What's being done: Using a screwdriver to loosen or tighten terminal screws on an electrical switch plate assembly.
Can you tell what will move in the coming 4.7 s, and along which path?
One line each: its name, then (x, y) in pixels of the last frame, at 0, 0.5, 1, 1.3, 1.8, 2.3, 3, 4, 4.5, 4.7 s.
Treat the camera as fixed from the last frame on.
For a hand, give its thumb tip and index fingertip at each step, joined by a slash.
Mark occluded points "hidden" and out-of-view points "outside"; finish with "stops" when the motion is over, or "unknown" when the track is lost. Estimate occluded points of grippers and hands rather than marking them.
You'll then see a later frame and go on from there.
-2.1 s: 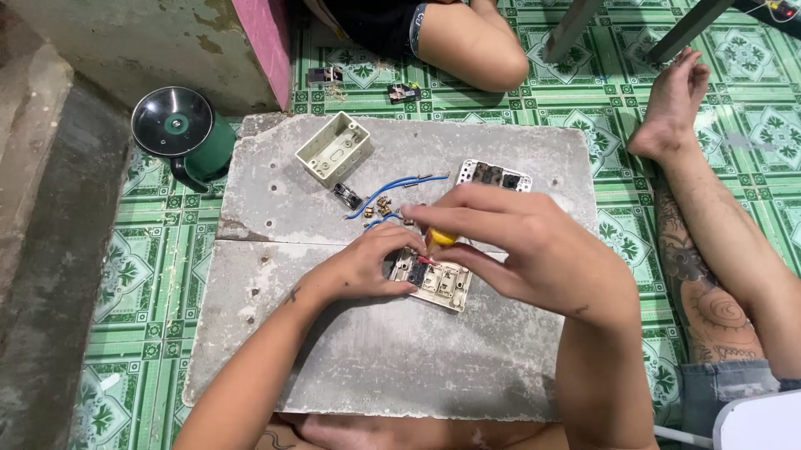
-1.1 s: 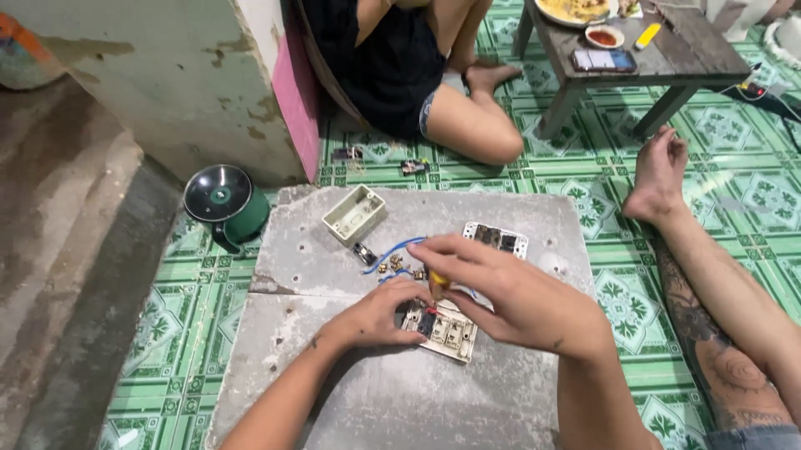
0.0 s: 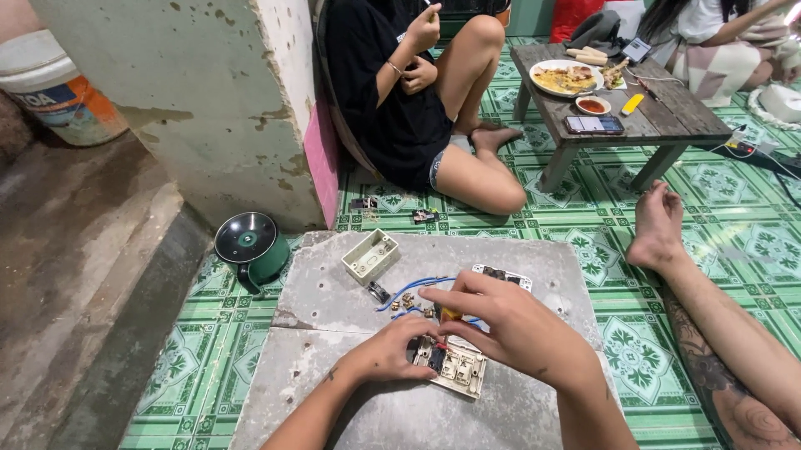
yellow and red screwdriver: (448, 316) (450, 304) (450, 305) (454, 306) (567, 332) (584, 411) (579, 396) (564, 371) (574, 385) (580, 406)
worn gray low table: (431, 352) (431, 352) (431, 352) (431, 352) (431, 352) (433, 347) (453, 342) (440, 327) (443, 327) (442, 343)
left hand: (429, 376)/(437, 346) (428, 376)/(439, 348) (425, 377)/(439, 345) (425, 377)/(438, 346) (429, 377)/(440, 341) (323, 395)/(321, 373) (311, 397)/(305, 381) (297, 395)/(276, 366) (295, 396)/(276, 365) (289, 423)/(268, 388)
right hand: (445, 335)/(420, 297) (451, 313)/(426, 284) (447, 307)/(421, 268) (454, 312)/(431, 277) (600, 362)/(609, 328) outside/(622, 448) (600, 416)/(606, 408) (587, 381)/(600, 366) (599, 390)/(612, 374) (608, 412)/(616, 392)

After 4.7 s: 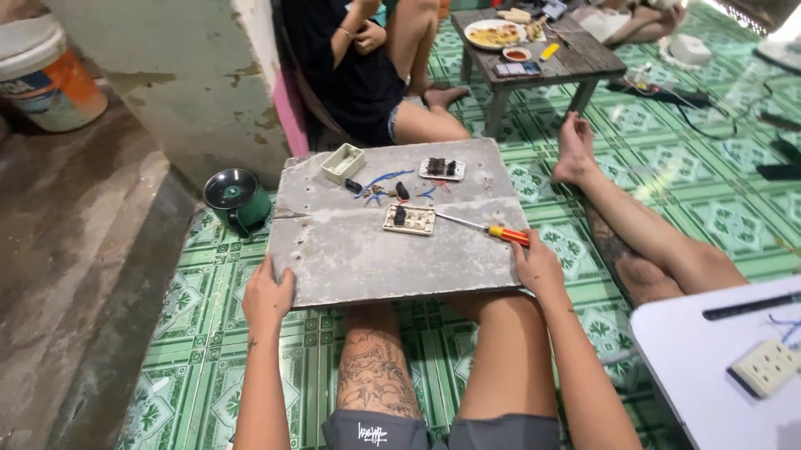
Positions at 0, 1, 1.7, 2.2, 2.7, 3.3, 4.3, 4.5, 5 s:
yellow and red screwdriver: (489, 230) (520, 325) (479, 391) stops
cream switch plate with black module: (409, 219) (409, 219) (409, 219) (409, 219) (409, 219) (409, 219) (409, 219) (409, 219) (433, 386)
worn gray low table: (398, 217) (401, 305) (402, 316) (399, 314) (396, 315) (395, 318) (407, 383) stops
cream power socket block with blue leads: (766, 366) (766, 366) (767, 363) (578, 321) (518, 283) (523, 290) (523, 290) (541, 349) (508, 268)
left hand: (289, 271)/(270, 258) (272, 381)/(247, 360) (266, 393)/(245, 370) (264, 395)/(245, 371) (266, 393)/(248, 370) (269, 397)/(250, 373) outside outside/(283, 424) (405, 419)/(405, 358)
right hand: (514, 243)/(523, 235) (549, 349)/(559, 325) outside (571, 356)/(562, 330) (514, 315)/(504, 298) (541, 347)/(560, 324) (568, 426)/(597, 399) (539, 381)/(555, 359) (517, 291)/(517, 277)

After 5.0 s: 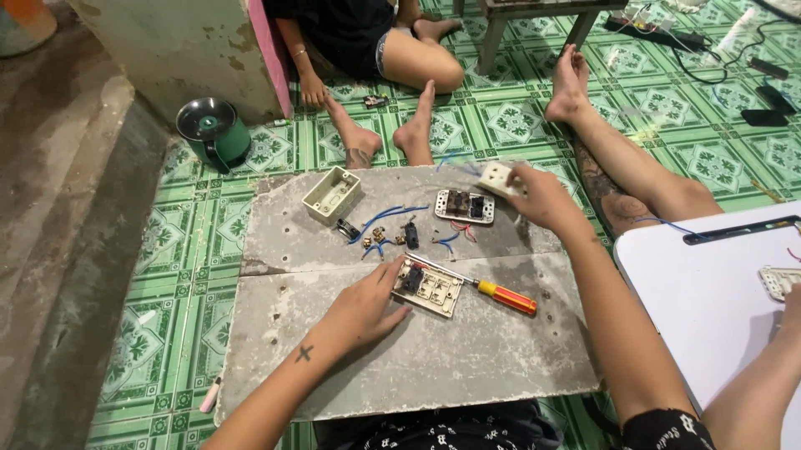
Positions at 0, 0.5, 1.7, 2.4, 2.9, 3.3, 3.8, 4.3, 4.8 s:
yellow and red screwdriver: (477, 284) (477, 284) (490, 292) (495, 312) (498, 306) (498, 299) (484, 283) (475, 274) (475, 274)
cream power socket block with blue leads: (503, 179) (488, 177) stops
left hand: (403, 310)/(403, 256) (416, 302)/(415, 258) (414, 291)/(418, 259) (403, 288)/(416, 261) (409, 272)/(415, 265) (408, 277)/(415, 269) (384, 268)/(399, 260) (407, 281)/(412, 273) (404, 273)/(408, 269)
right hand: (512, 198)/(512, 185) (500, 204)/(496, 189) (514, 315)/(503, 303) (522, 335)/(514, 319) (524, 331)/(516, 317) (522, 328)/(517, 312) (505, 310)/(499, 283) (434, 272)/(428, 253) (445, 249)/(439, 240)

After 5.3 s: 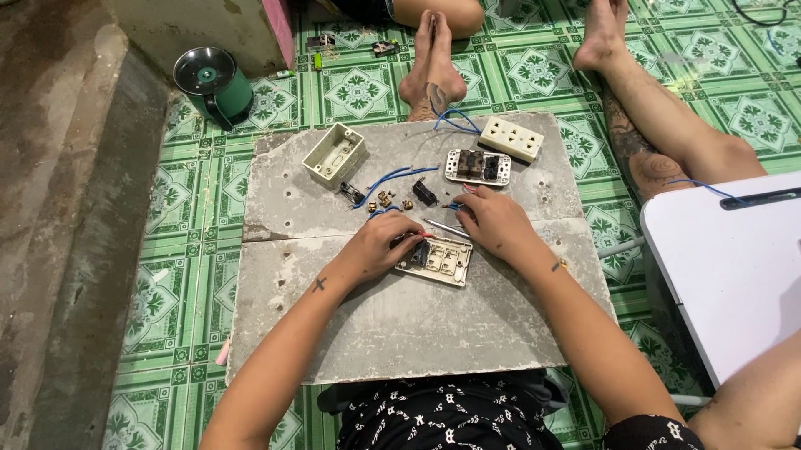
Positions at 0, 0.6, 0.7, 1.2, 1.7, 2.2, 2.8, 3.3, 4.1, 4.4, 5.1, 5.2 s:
short blue wire: (452, 206) (446, 211) (439, 212) (431, 231) (431, 230) (432, 227) (433, 229) (439, 228) (420, 238) (419, 240) (420, 251) (421, 253)
left hand: (417, 237)/(422, 232) (411, 222)/(418, 205) (414, 226)/(419, 207) (418, 233)/(418, 223) (413, 227)/(413, 226) (414, 228)/(416, 229) (416, 235)/(418, 231) (413, 232)/(417, 233) (409, 233)/(414, 235) (410, 236)/(413, 238) (414, 272)/(428, 226) (416, 272)/(434, 230)
right hand: (461, 216)/(458, 203) (457, 209)/(451, 200) (452, 212)/(446, 203) (437, 231)/(433, 221) (444, 228)/(434, 213) (431, 237)/(452, 220) (428, 236)/(428, 233) (431, 237)/(430, 234) (425, 238)/(425, 235) (426, 240)/(424, 238) (431, 253)/(428, 250) (430, 254)/(429, 252)

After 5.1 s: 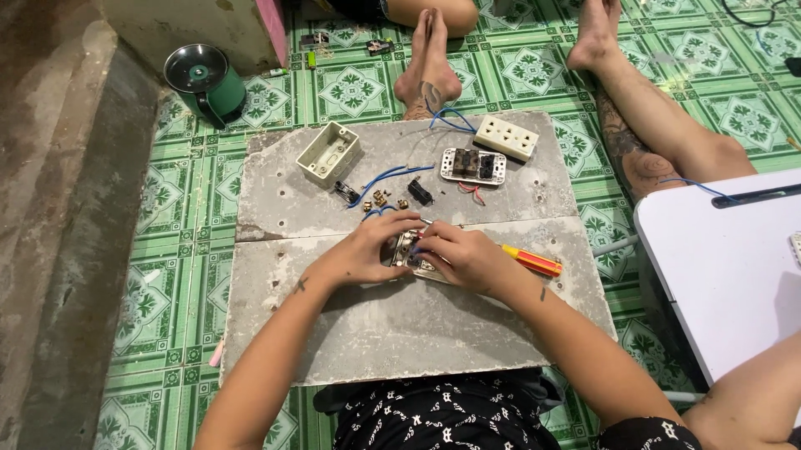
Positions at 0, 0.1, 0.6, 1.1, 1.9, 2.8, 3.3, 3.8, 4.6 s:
short blue wire: (414, 250) (416, 252) (414, 250) (421, 240) (421, 243) (437, 224) (441, 220) (438, 218) (422, 243)
left hand: (408, 271)/(422, 225) (410, 270)/(429, 228) (411, 271)/(424, 233) (412, 255)/(420, 227) (411, 246)/(414, 246) (412, 233)/(419, 232) (413, 233)/(418, 230) (414, 234)/(419, 229) (399, 240)/(402, 235)
right hand: (425, 251)/(422, 248) (424, 253)/(423, 250) (424, 256)/(428, 255) (426, 244)/(424, 240) (428, 240)/(423, 239) (434, 234)/(438, 238) (436, 229)/(437, 233) (433, 229)/(432, 231) (422, 251)/(419, 245)

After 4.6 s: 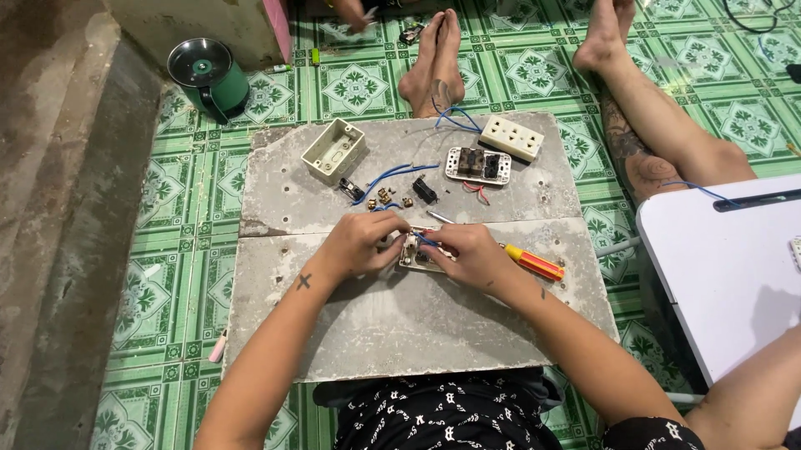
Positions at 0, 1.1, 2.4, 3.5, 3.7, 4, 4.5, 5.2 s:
yellow and red screwdriver: (502, 246) (502, 246) (502, 246) (499, 249) (507, 250) (510, 280) (520, 289) (527, 250)
cream switch plate with black module: (432, 251) (431, 251) (428, 248) (433, 250) (438, 250) (434, 244) (421, 235) (438, 231)
short blue wire: (427, 240) (413, 248) (415, 251) (419, 245) (420, 242) (411, 232) (391, 222) (401, 219)
left hand: (404, 237)/(407, 232) (407, 255)/(415, 237) (410, 256)/(415, 238) (419, 259)/(419, 242) (418, 255)/(420, 242) (407, 250)/(414, 238) (390, 242)/(399, 229) (409, 243)/(413, 227)
right hand: (427, 248)/(424, 242) (427, 257)/(418, 250) (428, 259)/(425, 251) (513, 274)/(512, 249) (517, 275)/(518, 254) (523, 303)/(524, 279) (537, 316)/(541, 288) (520, 274)/(534, 238)

